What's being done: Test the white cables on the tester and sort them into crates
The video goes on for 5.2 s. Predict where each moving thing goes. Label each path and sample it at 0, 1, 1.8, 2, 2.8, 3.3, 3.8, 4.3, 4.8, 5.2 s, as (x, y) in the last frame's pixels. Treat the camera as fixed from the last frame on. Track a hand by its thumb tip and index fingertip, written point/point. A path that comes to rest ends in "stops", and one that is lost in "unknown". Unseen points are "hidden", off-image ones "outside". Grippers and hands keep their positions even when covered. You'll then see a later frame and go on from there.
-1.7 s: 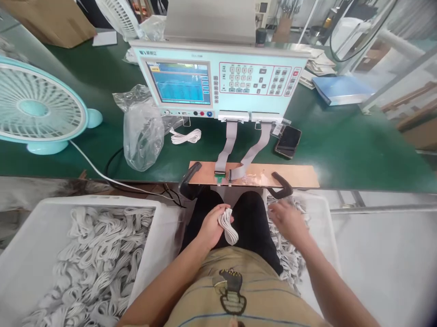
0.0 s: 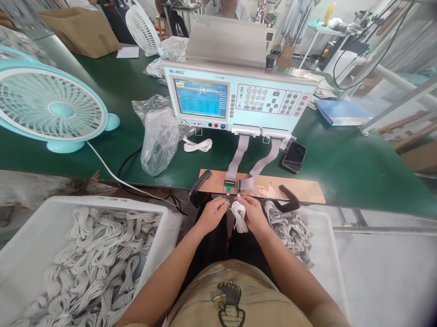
coiled white cable: hidden hidden hidden hidden (102, 244) (231, 223) (241, 240) (237, 230) (235, 221) (236, 219)
left hand: (230, 204)/(232, 211) (229, 196)/(233, 205) (186, 212)/(191, 211) (131, 237)/(133, 235) (97, 243)/(113, 239) (233, 196)/(232, 209) (236, 213)/(238, 229) (239, 225)/(238, 223) (234, 208)/(233, 213) (233, 207)/(232, 214)
right hand: (237, 198)/(237, 200) (238, 198)/(235, 198) (236, 199)/(237, 198) (236, 199)/(236, 198) (236, 198)/(234, 198) (237, 199)/(236, 203) (272, 223)/(274, 225) (243, 225)/(241, 225) (240, 204)/(239, 206) (240, 201)/(240, 204)

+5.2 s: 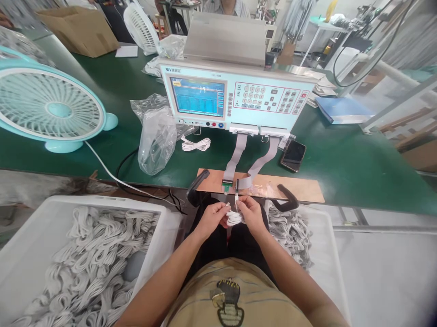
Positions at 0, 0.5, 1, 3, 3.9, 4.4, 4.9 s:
coiled white cable: (234, 218) (230, 213) (230, 212) (227, 210) hidden hidden hidden
coiled white cable: hidden hidden hidden (136, 271) (231, 243) (244, 230) (243, 240)
coiled white cable: hidden hidden hidden (126, 262) (224, 246) (218, 243) (212, 248)
left hand: (231, 207)/(230, 213) (228, 199)/(233, 201) (228, 197)/(232, 198) (125, 231)/(129, 221) (231, 208)/(232, 220) (226, 210)/(228, 218) (236, 231)/(241, 223)
right hand: (238, 201)/(238, 203) (237, 199)/(236, 203) (237, 199)/(237, 202) (235, 198)/(233, 199) (271, 227)/(274, 220) (250, 232)/(242, 222) (239, 237)/(235, 242)

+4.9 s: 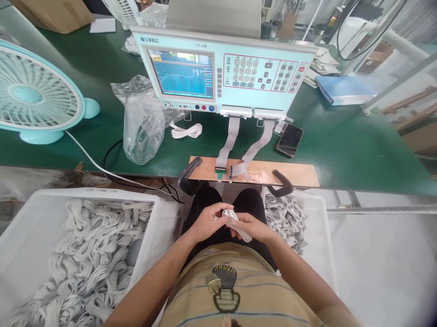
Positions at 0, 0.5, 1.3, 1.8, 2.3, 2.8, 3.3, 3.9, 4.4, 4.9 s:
coiled white cable: (236, 225) (223, 238) (230, 202) (227, 201) (223, 197) (223, 199) (223, 198) (224, 199) (243, 216) hidden
coiled white cable: (206, 234) (198, 240) (219, 220) (202, 214) (210, 214) (212, 214) (213, 215) (211, 217) (220, 227) (229, 216)
left hand: (229, 218)/(235, 209) (225, 231)/(227, 229) (228, 193)/(226, 194) (221, 191)/(220, 199) (220, 186)/(222, 193) (221, 185)/(223, 193) (221, 184)/(222, 193) (223, 181)/(222, 190) (227, 194)/(229, 203) (222, 199)/(221, 210)
right hand: (232, 223)/(229, 228) (226, 236)/(232, 230) (231, 188)/(231, 192) (229, 185)/(230, 190) (228, 183)/(228, 189) (229, 184)/(229, 189) (228, 183)/(224, 185) (228, 183)/(225, 185) (241, 199)/(245, 207) (239, 214)/(234, 211)

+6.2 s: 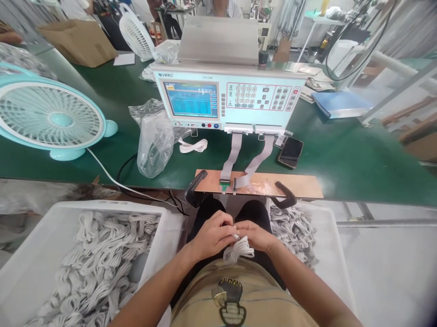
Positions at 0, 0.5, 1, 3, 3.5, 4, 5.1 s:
coiled white cable: (238, 250) (234, 213) (235, 213) (229, 212) (230, 211) (234, 213) hidden
coiled white cable: hidden hidden hidden hidden (154, 257) (223, 230) (235, 222)
left hand: (234, 236)/(237, 237) (228, 203)/(228, 204) (227, 203)/(229, 208) (109, 287)/(110, 279) (180, 215)/(183, 212) (224, 201)/(223, 210) (229, 217)/(223, 225)
right hand: (235, 232)/(231, 238) (231, 199)/(228, 202) (232, 197)/(229, 200) (229, 196)/(226, 198) (232, 194)/(229, 198) (232, 194)/(229, 201) (242, 220)/(241, 224)

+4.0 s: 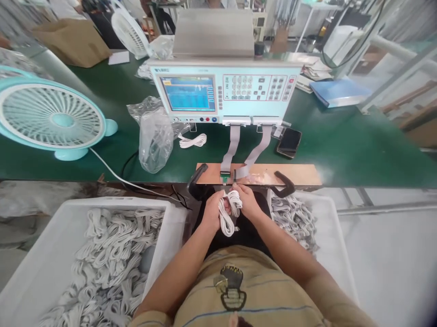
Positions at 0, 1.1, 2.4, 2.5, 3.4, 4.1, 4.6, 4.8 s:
coiled white cable: (225, 219) (236, 211) (234, 201) stops
left hand: (225, 192)/(225, 201) (230, 206)/(225, 214) (220, 196)/(223, 191) (221, 194)/(224, 184) (225, 190)/(228, 197) (226, 187)/(229, 198) (119, 264)/(111, 264) (127, 281)/(116, 282)
right hand: (232, 185)/(230, 192) (243, 208)/(242, 212) (235, 189)/(236, 193) (235, 189)/(235, 191) stops

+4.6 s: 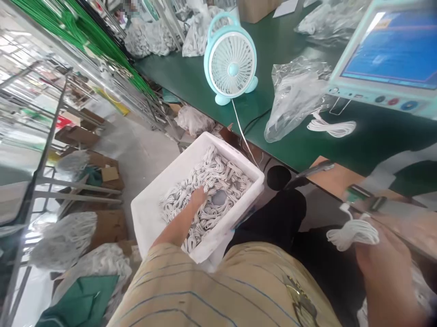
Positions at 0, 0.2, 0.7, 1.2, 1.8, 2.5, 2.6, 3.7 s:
coiled white cable: (353, 234) (354, 234) (355, 234) (362, 252) hidden hidden hidden hidden
coiled white cable: hidden hidden (247, 187) (329, 241) (341, 263) (349, 239) (338, 237) (354, 239)
left hand: (211, 191)/(207, 188) (209, 204)/(204, 199) (250, 173)/(253, 172) (359, 216)/(346, 222) (364, 245)/(359, 249) (348, 251)/(353, 251) (347, 245)/(346, 244) (356, 218)/(348, 227)

